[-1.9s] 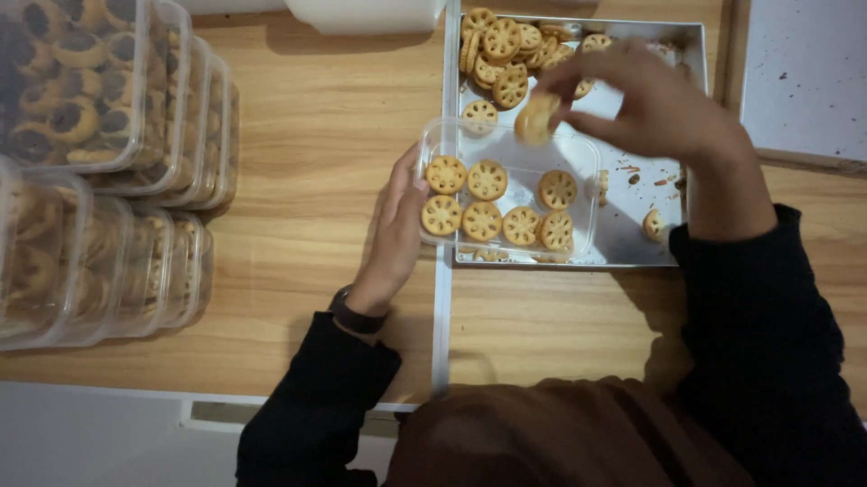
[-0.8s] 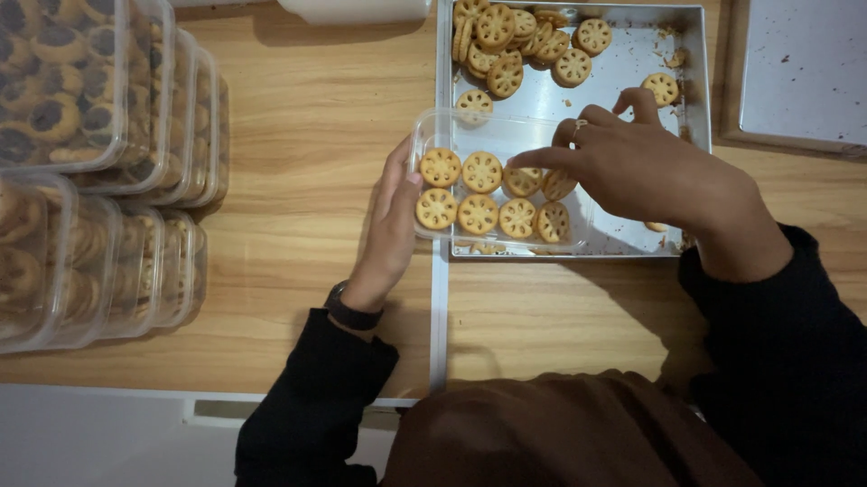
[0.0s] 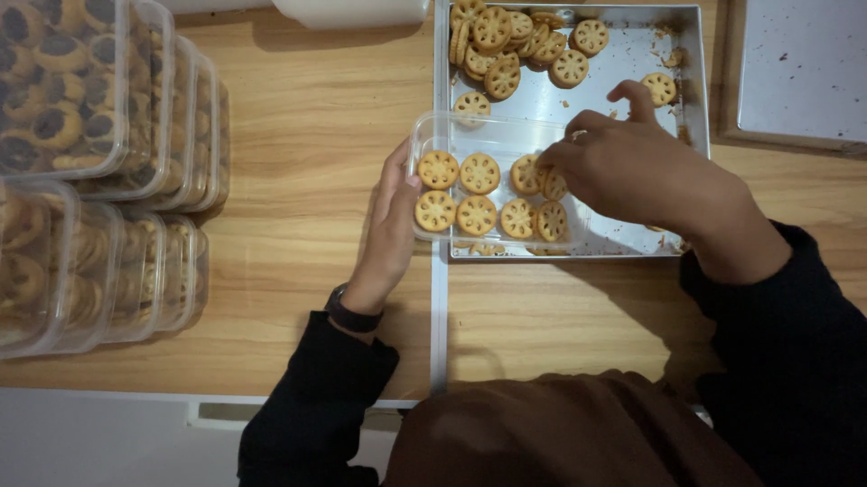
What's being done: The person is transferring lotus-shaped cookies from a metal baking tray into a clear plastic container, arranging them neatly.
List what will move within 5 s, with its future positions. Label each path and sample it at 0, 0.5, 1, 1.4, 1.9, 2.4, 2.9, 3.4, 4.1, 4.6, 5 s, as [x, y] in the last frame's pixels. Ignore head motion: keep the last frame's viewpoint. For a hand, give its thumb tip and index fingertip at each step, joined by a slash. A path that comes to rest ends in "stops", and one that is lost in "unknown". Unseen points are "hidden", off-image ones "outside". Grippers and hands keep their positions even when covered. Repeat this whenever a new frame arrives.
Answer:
lotus-shaped sandwich cookie: [569, 69] [569, 69] [569, 69] [566, 69] [573, 79] [585, 51] [451, 158] [439, 149] stops
lotus-shaped cookie: [547, 19] [547, 19] [547, 19] [547, 19] [547, 19] [547, 19] [547, 19] [547, 19] [547, 19] [547, 19] [579, 24]
right hand: [571, 167]/[550, 170] [572, 170]/[546, 170] [640, 35]/[613, 27] [566, 88]/[573, 60] [558, 92]/[576, 54] [574, 76]/[586, 44] [449, 178]/[451, 146] [450, 142]/[452, 138] [481, 131]/[448, 129] [559, 30]/[566, 12] unknown

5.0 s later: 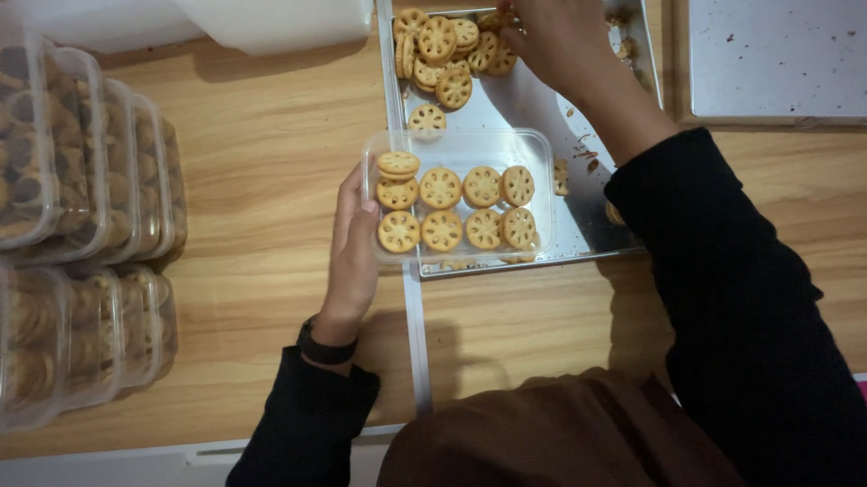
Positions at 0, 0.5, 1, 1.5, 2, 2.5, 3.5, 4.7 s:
lotus-shaped cookie: [524, 30] [565, 31] [627, 61] [621, 73] [618, 82] [606, 63] [583, 81] [589, 98]
lotus-shaped cookie: [610, 83] [610, 83] [610, 83] [610, 83] [611, 83] [606, 67] [581, 88] [587, 102]

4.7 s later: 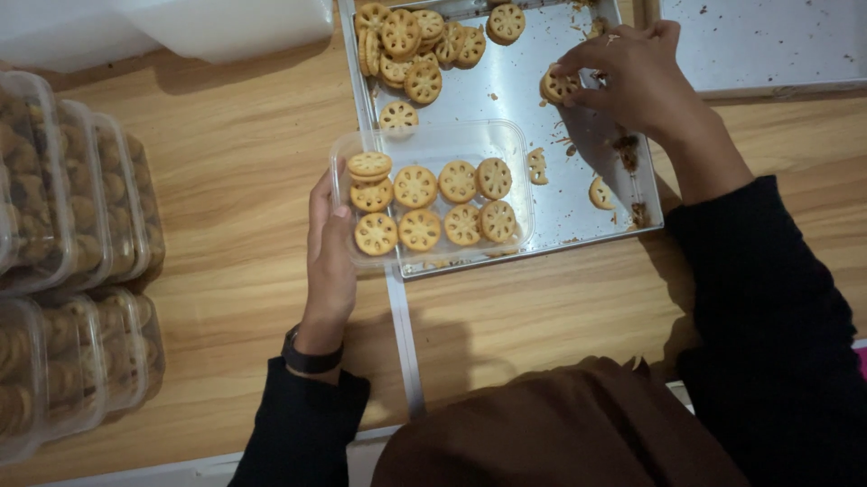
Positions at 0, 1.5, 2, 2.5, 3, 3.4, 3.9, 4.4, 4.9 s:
lotus-shaped cookie: [561, 84] [402, 158] stops
lotus-shaped cookie: [558, 88] [404, 161] stops
right hand: [568, 99]/[560, 77] [409, 144]/[418, 151] [419, 175]/[403, 156] [507, 31]/[504, 8] [502, 40]/[511, 18] [506, 34]/[510, 16] [504, 38]/[508, 34] [495, 36]/[508, 39] [508, 40]/[507, 9]

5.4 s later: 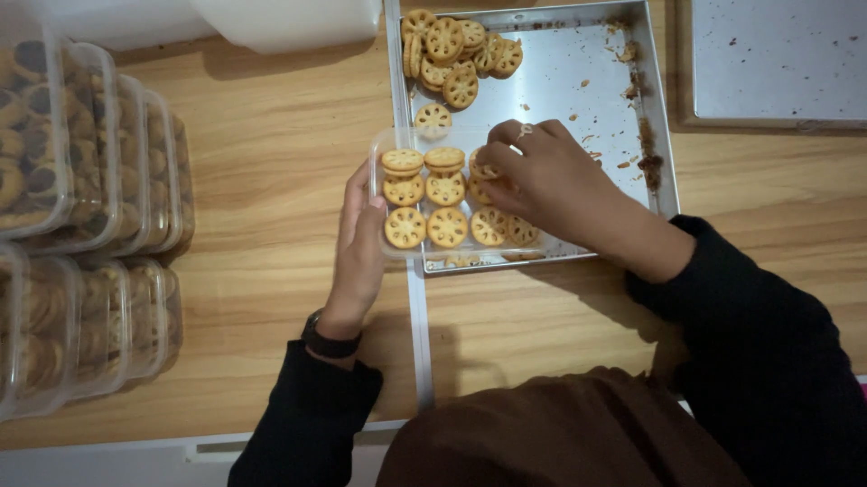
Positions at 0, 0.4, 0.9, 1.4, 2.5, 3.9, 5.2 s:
lotus-shaped sandwich cookie: [459, 89] [459, 89] [459, 89] [459, 89] [461, 90] [513, 154] [520, 155]
right hand: [485, 186]/[482, 163] [488, 176]/[487, 161] [507, 143]/[500, 125] [500, 64]/[492, 50] [475, 88]/[469, 67] [507, 171]/[507, 147] [513, 73]/[507, 27]

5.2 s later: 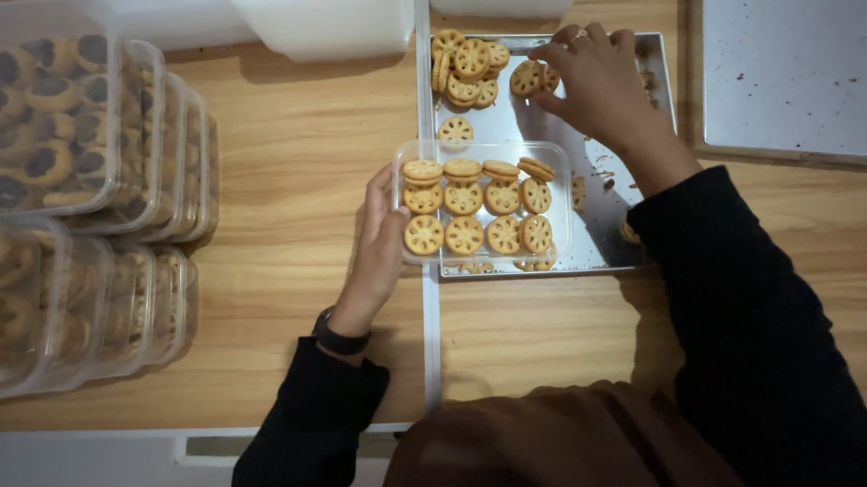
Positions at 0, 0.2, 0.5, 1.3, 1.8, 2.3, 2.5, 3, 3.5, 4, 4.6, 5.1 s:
lotus-shaped sandwich cookie: [545, 77] [545, 77] [545, 77] [545, 77] [545, 77] [545, 77] [545, 77] [545, 77] [549, 80] [579, 50] [540, 98] [531, 102]
lotus-shaped cookie: [527, 78] [527, 78] [527, 78] [527, 78] [527, 78] [527, 78] [527, 78] [527, 78] [527, 78] [527, 78] [544, 90] [558, 98]
lotus-shaped sandwich cookie: [493, 55] [493, 55] [496, 57] [515, 54] [430, 202] [423, 193] stops
right hand: [535, 95]/[532, 52] [530, 101]/[527, 63] [508, 82]/[506, 49] [526, 65]/[528, 54] [444, 212]/[451, 208] [435, 211]/[441, 198] [434, 205]/[439, 188] [544, 80]/[538, 52] [535, 97]/[540, 58] [571, 74]/[575, 26] [541, 118]/[529, 87] [541, 108]/[524, 79]

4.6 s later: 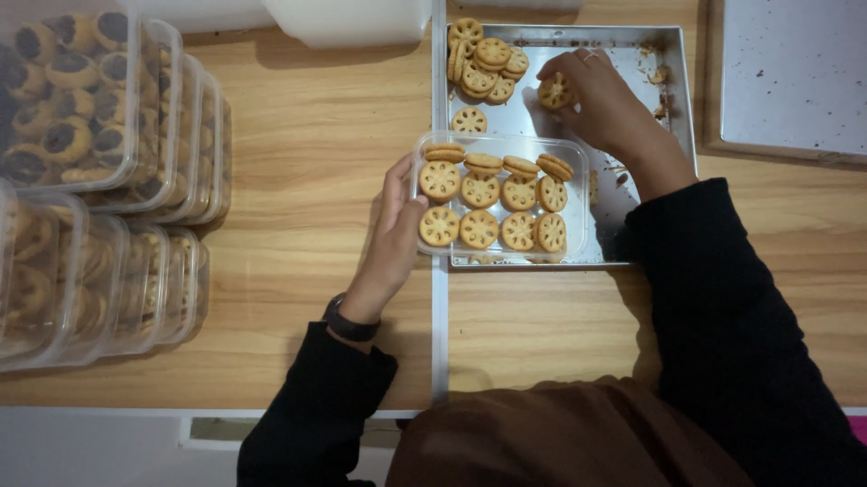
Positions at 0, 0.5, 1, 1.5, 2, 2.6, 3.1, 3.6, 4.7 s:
lotus-shaped sandwich cookie: [554, 91] [545, 94] [540, 94] [542, 94] [498, 186] [484, 182] [481, 181] [481, 181] hidden
lotus-shaped sandwich cookie: [493, 53] [493, 53] [493, 53] [493, 53] [493, 53] [493, 53] [493, 53] [492, 53] [455, 209]
right hand: [554, 111]/[544, 79] [555, 101]/[539, 72] [546, 89]/[543, 82] [550, 91]/[547, 82] [509, 201]/[497, 173] [518, 174]/[497, 157] [536, 88]/[527, 54] [517, 74]/[512, 44] [473, 215]/[448, 197]

